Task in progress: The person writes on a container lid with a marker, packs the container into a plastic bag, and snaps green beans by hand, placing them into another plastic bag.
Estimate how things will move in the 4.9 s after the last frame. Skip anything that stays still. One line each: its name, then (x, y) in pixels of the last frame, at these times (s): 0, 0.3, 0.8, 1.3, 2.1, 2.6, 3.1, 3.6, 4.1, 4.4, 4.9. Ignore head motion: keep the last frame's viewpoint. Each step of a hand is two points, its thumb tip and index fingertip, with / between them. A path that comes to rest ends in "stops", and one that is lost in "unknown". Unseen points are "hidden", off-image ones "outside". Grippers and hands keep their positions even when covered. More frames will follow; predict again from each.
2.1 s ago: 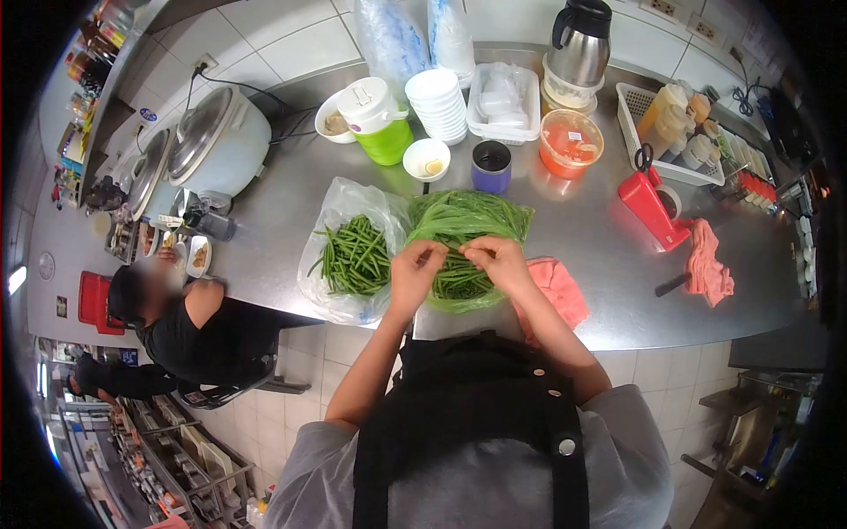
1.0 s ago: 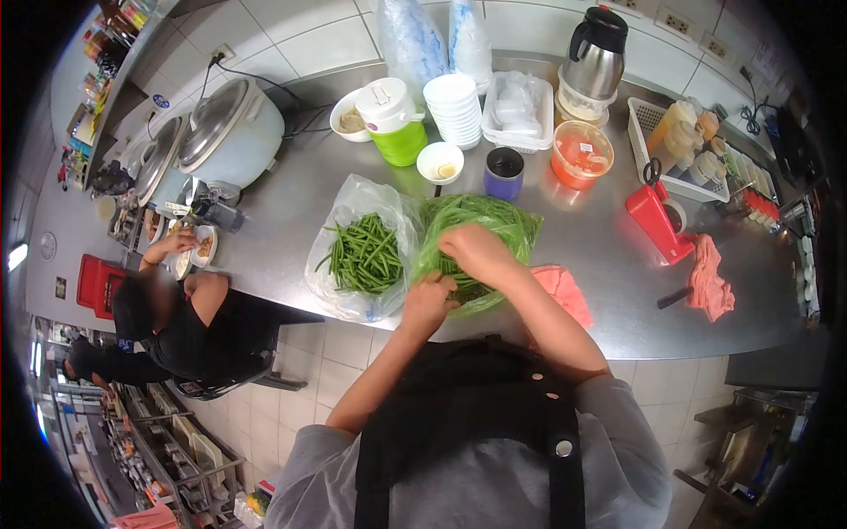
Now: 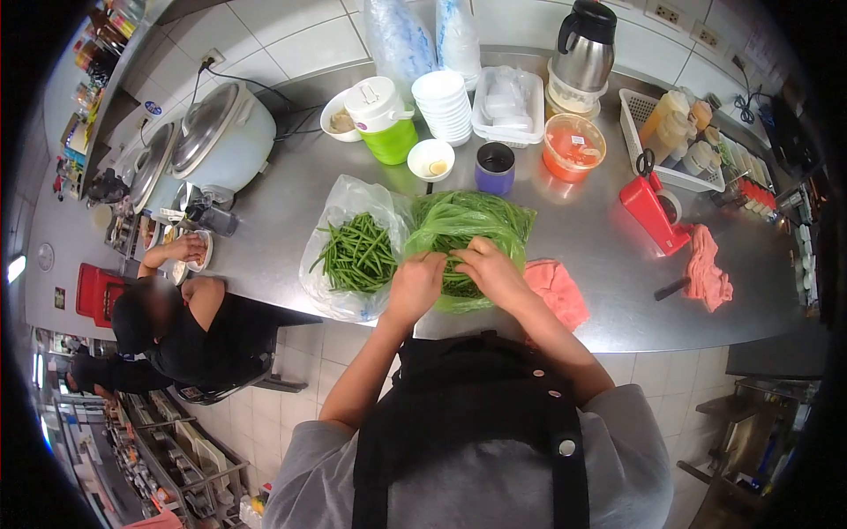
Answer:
green bean: hidden (455, 262) (470, 250) (478, 251) (472, 251) (471, 206) hidden hidden hidden hidden hidden
left hand: (442, 265)/(442, 257) (447, 270)/(445, 261) (460, 269)/(463, 266) (465, 280)/(463, 275) (460, 269)/(461, 266) (465, 293)/(461, 288) (442, 283)/(445, 278) (452, 269)/(453, 254) (449, 274)/(449, 270) (425, 248)/(435, 263) (441, 260)/(440, 250)
right hand: (461, 267)/(462, 257) (460, 268)/(458, 257) (479, 234)/(474, 231) (494, 225)/(485, 226) (474, 237)/(465, 238) (467, 209)/(459, 199) (472, 283)/(470, 271) (482, 275)/(485, 265) (475, 274)/(472, 266) (475, 266)/(473, 254) (483, 263)/(480, 251)

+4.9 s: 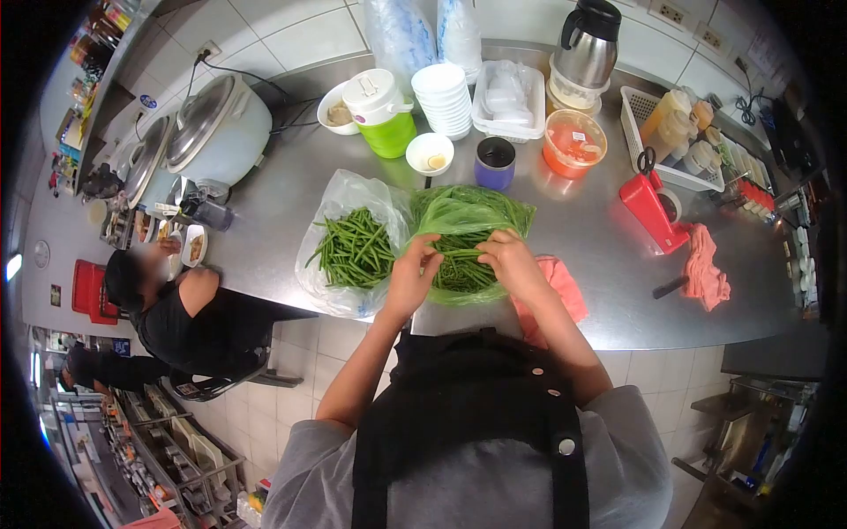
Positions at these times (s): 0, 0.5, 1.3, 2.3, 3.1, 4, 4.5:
green bean: (459, 251) (460, 251) (486, 233) (482, 236) (495, 225) hidden hidden
left hand: (440, 256)/(439, 245) (438, 253)/(440, 245) (455, 259)/(462, 258) (465, 255)/(462, 250) (462, 257)/(466, 259) (472, 306)/(469, 296) (447, 264)/(452, 254)
right hand: (483, 260)/(480, 248) (476, 260)/(474, 248) (487, 234)/(479, 233) (479, 243)/(471, 239) (488, 230)/(480, 224) (458, 265)/(463, 262) (485, 268)/(487, 261)

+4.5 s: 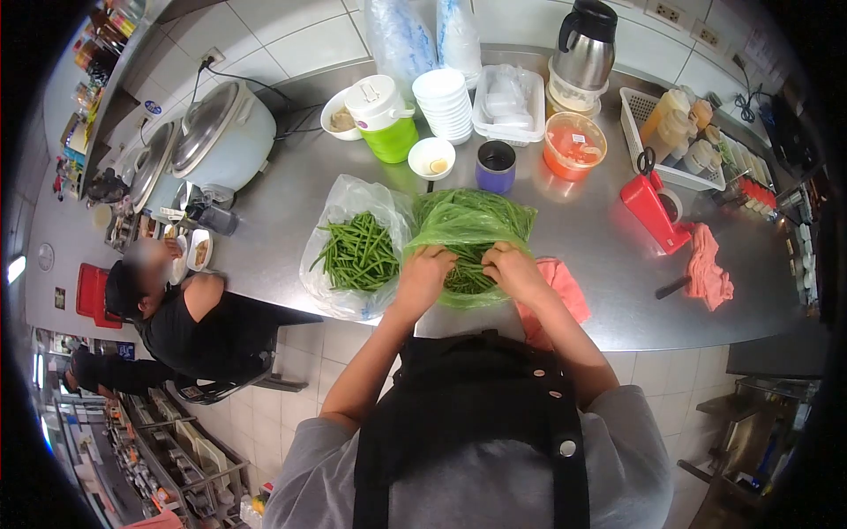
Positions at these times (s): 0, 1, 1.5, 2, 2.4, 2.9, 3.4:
green bean: hidden hidden (465, 255) (462, 264) (495, 237) (484, 242) (491, 238)
left hand: (449, 266)/(453, 256) (444, 256)/(443, 250) (448, 255)/(452, 255) (452, 270)/(449, 261) (451, 259)/(456, 262) (466, 268)/(468, 266) (463, 264)/(470, 268)
right hand: (487, 271)/(488, 263) (476, 260)/(478, 250) (477, 262)/(469, 262) (470, 272)/(471, 265) (490, 233)/(482, 235) (485, 237)/(478, 237) (501, 223)/(493, 221)

